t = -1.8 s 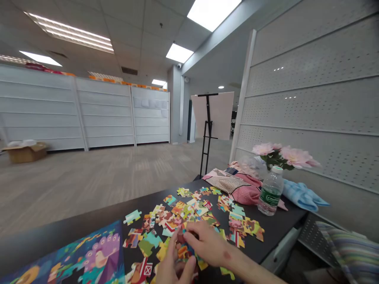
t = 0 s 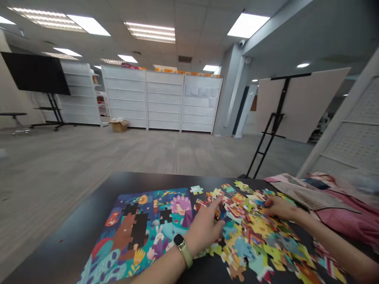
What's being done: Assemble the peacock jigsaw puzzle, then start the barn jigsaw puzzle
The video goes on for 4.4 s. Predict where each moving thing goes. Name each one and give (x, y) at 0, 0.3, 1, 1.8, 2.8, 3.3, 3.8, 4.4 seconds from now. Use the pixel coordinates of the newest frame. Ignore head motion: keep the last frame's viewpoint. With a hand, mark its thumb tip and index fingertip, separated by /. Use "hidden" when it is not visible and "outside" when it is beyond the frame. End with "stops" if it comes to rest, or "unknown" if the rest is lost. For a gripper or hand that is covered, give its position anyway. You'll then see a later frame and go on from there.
pile of loose puzzle pieces: (255, 229) (252, 226) (251, 231) (266, 230) (255, 237) (257, 234) (255, 233) (259, 234)
brown and orange puzzle piece: (218, 211) (212, 208) (203, 201) (207, 206) (202, 199) stops
left hand: (226, 224)/(225, 198) (219, 218)/(218, 193) (216, 205)/(205, 188) (224, 211)/(210, 193) (218, 202)/(205, 187) (219, 202)/(205, 187) (219, 202)/(206, 187) (216, 200)/(204, 185)
right hand: (272, 214)/(271, 209) (266, 203)/(270, 205) (270, 207)/(271, 204) (249, 230)/(233, 215) (285, 224)/(276, 216) (277, 223)/(263, 209) (265, 215)/(247, 200) (269, 217)/(249, 207)

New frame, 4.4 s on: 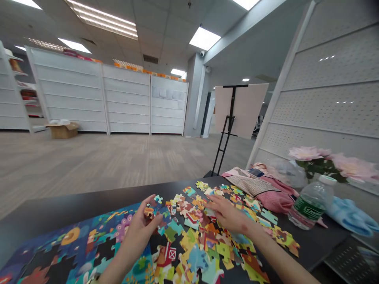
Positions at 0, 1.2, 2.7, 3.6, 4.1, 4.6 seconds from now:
pile of loose puzzle pieces: (210, 233) (214, 224) (211, 231) (211, 234) (210, 230) (211, 231)
brown and orange puzzle piece: (149, 213) (145, 211) (131, 206) (135, 207) (136, 208) (146, 211)
teal puzzle piece: hidden hidden (142, 206) (145, 205) (147, 206) (157, 209)
left hand: (164, 212)/(155, 196) (161, 208)/(150, 194) (146, 199)/(134, 189) (153, 205)/(139, 192) (154, 206)/(140, 191) (163, 213)/(151, 193)
right hand: (218, 213)/(203, 207) (216, 201)/(209, 197) (207, 204)/(204, 201) (206, 214)/(203, 198) (207, 221)/(204, 198) (218, 210)/(211, 194)

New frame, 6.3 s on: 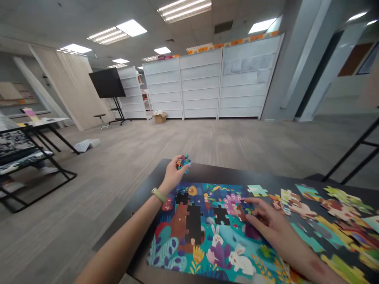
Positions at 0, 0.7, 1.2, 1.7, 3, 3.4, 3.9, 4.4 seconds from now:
dark blue puzzle piece: hidden (250, 210) (261, 227) (274, 248) (216, 213) (175, 190) stops
brown and orange puzzle piece: (179, 163) (184, 172) (186, 177) (189, 179) hidden hidden hidden hidden
teal puzzle piece: (186, 163) (189, 173) (191, 177) (194, 180) (190, 176) (174, 166) (176, 168) (177, 168)
left hand: (191, 166)/(186, 161) (194, 175)/(189, 169) (196, 178)/(191, 173) (199, 181)/(193, 176) (192, 176)/(191, 170) (176, 165)/(174, 163) (178, 165)/(176, 164) (180, 164)/(177, 164)
right hand: (246, 213)/(242, 204) (257, 223)/(251, 215) unknown

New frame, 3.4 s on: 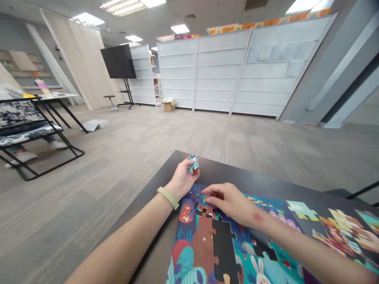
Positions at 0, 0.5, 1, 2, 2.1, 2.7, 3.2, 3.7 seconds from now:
brown and orange puzzle piece: hidden hidden hidden (218, 190) (221, 189) (223, 218) (218, 235) (218, 238)
teal puzzle piece: (194, 163) (197, 166) (198, 166) (225, 195) (228, 196) (213, 172) (218, 184) (224, 190)
left hand: (197, 163)/(194, 160) (200, 163)/(196, 160) (203, 162)/(197, 161) (232, 206)/(229, 182) (230, 206)/(228, 179) (215, 178)/(214, 164) (219, 190)/(218, 176) (225, 193)/(223, 182)
right hand: (207, 199)/(201, 197) (205, 198)/(199, 196) (203, 207)/(200, 207) (230, 194)/(226, 187) (231, 193)/(227, 187) (232, 207)/(231, 211) (230, 222)/(230, 229) (238, 197)/(232, 191)

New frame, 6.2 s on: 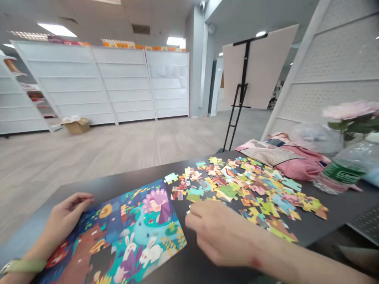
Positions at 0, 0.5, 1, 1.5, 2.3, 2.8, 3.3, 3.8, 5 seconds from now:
pile of loose puzzle pieces: (246, 189) (244, 196) (248, 198) (247, 199) (252, 193) (251, 198) (247, 194) (245, 199) (239, 194)
right hand: (197, 228)/(194, 230) (204, 177)/(201, 179) (219, 180)/(211, 172) (220, 200)/(207, 169) (204, 211)/(190, 182) (221, 164)/(210, 164) (266, 218)/(260, 219) (276, 207)/(265, 208) (255, 205)/(252, 191)

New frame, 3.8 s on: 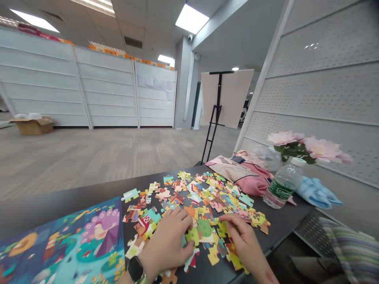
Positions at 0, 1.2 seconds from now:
left hand: (191, 242)/(191, 235) (193, 249)/(199, 239)
right hand: (224, 224)/(216, 225) (209, 222)/(209, 207)

